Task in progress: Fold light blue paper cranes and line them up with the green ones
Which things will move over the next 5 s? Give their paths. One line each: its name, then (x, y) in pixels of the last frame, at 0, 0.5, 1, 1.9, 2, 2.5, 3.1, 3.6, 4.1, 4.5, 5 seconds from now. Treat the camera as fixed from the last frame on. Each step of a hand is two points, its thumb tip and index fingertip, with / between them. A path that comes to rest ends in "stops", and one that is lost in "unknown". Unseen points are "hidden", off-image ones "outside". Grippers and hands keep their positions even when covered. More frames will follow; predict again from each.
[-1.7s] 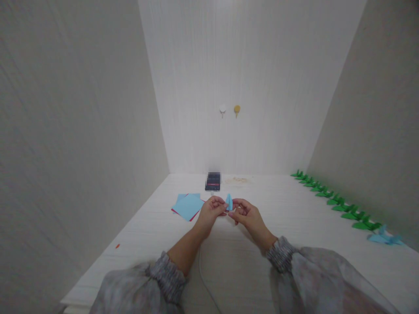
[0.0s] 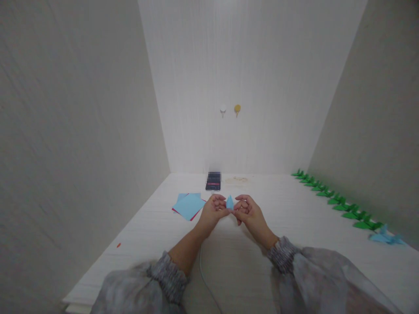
left hand: (232, 210)/(225, 200) (232, 211)/(224, 202) (232, 210)/(226, 203) (231, 210)/(229, 204) (231, 210)/(229, 204) (231, 209)/(230, 206) (231, 209)/(229, 208) (231, 209)/(224, 203) (231, 209)/(222, 200) stops
right hand: (232, 210)/(237, 200) (232, 211)/(237, 202) (235, 208)/(236, 201) (235, 210)/(236, 200) (235, 210)/(234, 201) (235, 211)/(236, 209) (236, 209)/(234, 209) (234, 207)/(234, 212) (231, 207)/(234, 215) (231, 208)/(231, 213) (229, 210)/(230, 217)

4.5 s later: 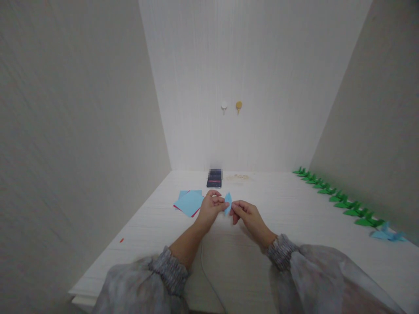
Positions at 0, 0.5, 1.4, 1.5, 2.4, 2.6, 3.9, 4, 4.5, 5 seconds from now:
left hand: (230, 205)/(220, 196) (230, 206)/(221, 197) (231, 203)/(231, 202) (231, 202)/(233, 203) (232, 209)/(227, 198) (231, 209)/(227, 198) (231, 208)/(228, 205) (231, 208)/(227, 204) (230, 205)/(225, 202) (232, 207)/(222, 200)
right hand: (231, 206)/(231, 211) (229, 208)/(231, 214) (232, 205)/(232, 203) (234, 204)/(235, 200) (233, 206)/(234, 202) (233, 207)/(233, 205) (234, 206)/(234, 207) (232, 206)/(235, 204) (231, 207)/(231, 208) (232, 206)/(232, 206)

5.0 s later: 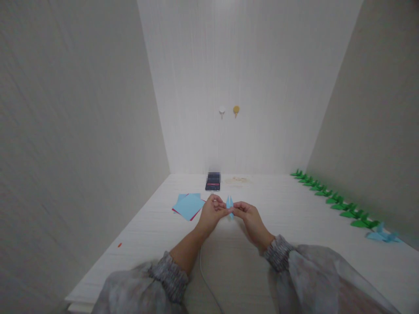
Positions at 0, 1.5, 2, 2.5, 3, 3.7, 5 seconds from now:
light blue paper crane: (230, 206) (227, 206) (227, 209) (229, 212) (231, 214) (229, 220) (226, 209)
left hand: (232, 210)/(221, 202) (229, 209)/(219, 196) (230, 212)/(221, 199) (233, 214)/(226, 202) (235, 216)/(226, 203) (235, 220)/(227, 206) (228, 206)/(224, 204)

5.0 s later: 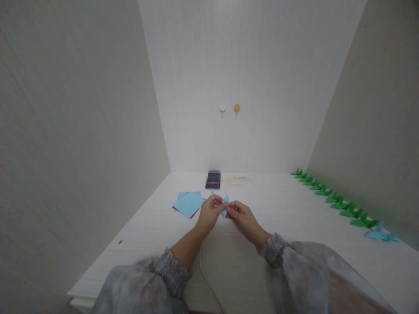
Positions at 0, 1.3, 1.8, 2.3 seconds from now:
left hand: (227, 203)/(223, 202) (230, 212)/(228, 203) (229, 210)/(227, 207) (231, 212)/(231, 211)
right hand: (227, 208)/(227, 209) (231, 208)/(233, 201) (236, 202)/(234, 198) (234, 205)/(229, 202)

